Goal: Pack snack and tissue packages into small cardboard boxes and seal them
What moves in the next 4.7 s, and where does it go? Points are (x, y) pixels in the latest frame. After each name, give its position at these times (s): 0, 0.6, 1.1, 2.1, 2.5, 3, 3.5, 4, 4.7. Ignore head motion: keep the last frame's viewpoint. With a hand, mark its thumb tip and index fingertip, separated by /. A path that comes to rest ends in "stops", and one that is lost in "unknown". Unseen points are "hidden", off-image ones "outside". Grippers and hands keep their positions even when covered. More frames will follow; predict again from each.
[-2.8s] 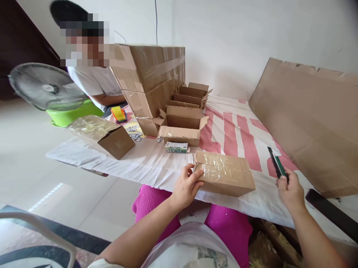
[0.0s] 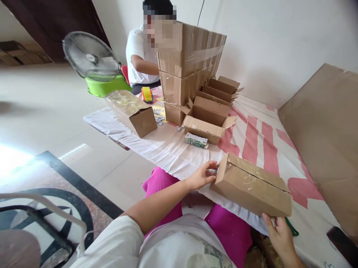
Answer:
small cardboard box with clear tape: (252, 186) (252, 186) (254, 184) (254, 184) (254, 184) (243, 174) (250, 190) (250, 189) (247, 179)
left hand: (216, 178)/(217, 164) (215, 173)/(217, 173) (211, 181)/(213, 182) (224, 211)/(232, 217) (219, 177)/(219, 165) (209, 171)/(206, 164) (217, 181)/(217, 184) (214, 184)/(217, 191) (217, 181)/(221, 161)
right hand: (262, 213)/(264, 209) (263, 213)/(263, 211) (269, 223)/(263, 232) outside (317, 233)/(313, 226) (270, 224)/(285, 211) (306, 227)/(293, 211) (257, 195)/(273, 172) (292, 190)/(293, 180)

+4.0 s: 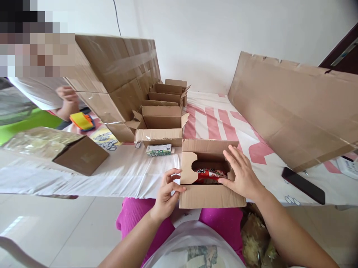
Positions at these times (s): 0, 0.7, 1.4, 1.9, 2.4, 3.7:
small cardboard box with clear tape: (211, 175) (210, 167) (211, 165) (207, 171) (140, 158) (143, 160)
red snack packet: (210, 175) (210, 175) (206, 169) (207, 169) (222, 166) (225, 151)
left hand: (180, 187)/(185, 192) (184, 182)/(179, 162) (187, 182)/(189, 168) (181, 183)/(179, 183) (108, 174)/(109, 173) (201, 194)/(205, 174)
right hand: (220, 177)/(223, 152) (242, 159)/(242, 151) (221, 170)/(222, 165) (232, 163)/(228, 163) (239, 168)/(237, 168) (228, 154)/(227, 149)

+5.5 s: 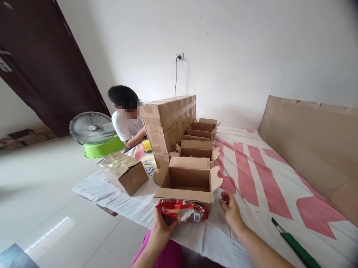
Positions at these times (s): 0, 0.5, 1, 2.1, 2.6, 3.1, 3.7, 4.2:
small cardboard box with clear tape: (186, 182) hidden hidden (199, 150) stops
small cardboard box with yellowish tape: (124, 173) (124, 173) (124, 173) (124, 173) (124, 173) (147, 185) (177, 200) (231, 209)
red snack packet: (182, 211) hidden hidden (194, 168) (193, 177) stops
open small cardboard box: (196, 150) (193, 149) (201, 147) (204, 131) stops
right hand: (221, 196)/(222, 194) (201, 150)/(198, 134) (206, 146)/(200, 136) (206, 205)/(204, 207) (206, 205)/(204, 208) (212, 203)/(209, 206) (218, 190)/(216, 195) (261, 217)/(263, 221)

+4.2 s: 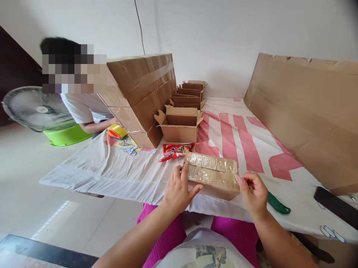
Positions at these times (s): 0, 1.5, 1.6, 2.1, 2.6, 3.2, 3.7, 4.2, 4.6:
small cardboard box with yellowish tape: (213, 176) (217, 176) (217, 176) (217, 176) (217, 176) (218, 177) (224, 175) stops
left hand: (199, 184)/(187, 163) (198, 207)/(200, 208) (198, 208)/(201, 210) (199, 208)/(199, 210) (199, 216)/(199, 218) (191, 199)/(187, 184) (191, 191)/(191, 190) (187, 184)/(190, 179) (190, 176)/(194, 171)
right hand: (238, 178)/(239, 181) (201, 204)/(204, 207) (202, 205)/(205, 208) (204, 208)/(209, 212) (205, 218)/(210, 221) (236, 199)/(241, 188) (235, 195)/(242, 191) stops

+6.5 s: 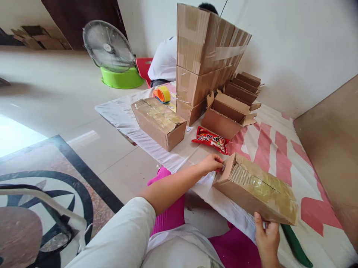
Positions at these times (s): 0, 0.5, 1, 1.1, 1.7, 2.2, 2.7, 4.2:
small cardboard box with yellowish tape: (256, 190) (255, 190) (247, 186) (247, 186) (250, 186) (264, 192) (264, 192) (259, 191)
green utility knife: (296, 246) (296, 246) (296, 246) (296, 246) (296, 246) (296, 246) (296, 246) (295, 180)
left hand: (226, 167)/(223, 164) (222, 171)/(225, 165) (225, 173)/(224, 167) (225, 173)/(223, 168) (219, 164)/(215, 165) (234, 219)/(227, 217) (227, 205)/(220, 198) (231, 184)/(241, 180)
right hand: (256, 213)/(261, 214) (278, 220)/(306, 209) (269, 198)/(271, 186) (270, 198)/(271, 186) (273, 202)/(277, 193) (258, 231)/(254, 232) outside (301, 191)/(294, 176)

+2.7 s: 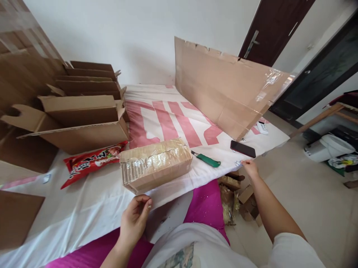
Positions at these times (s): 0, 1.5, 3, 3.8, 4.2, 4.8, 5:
small cardboard box with yellowish tape: (156, 165) (156, 167) (155, 168) (156, 169) (153, 173) (149, 167) (155, 166)
green utility knife: (208, 159) (171, 135) (196, 158) (201, 161) (205, 163) hidden hidden
left hand: (152, 200)/(148, 200) (134, 186)/(136, 175) (126, 182)/(117, 170) (125, 186)/(122, 180) (108, 196)/(124, 192) (144, 191)/(151, 183) (145, 188)/(149, 183)
right hand: (242, 154)/(243, 159) (176, 140)/(169, 134) (193, 157)/(190, 151) (180, 164)/(180, 152) (174, 184)/(164, 178) (163, 173)/(155, 154) (164, 160)/(157, 143)

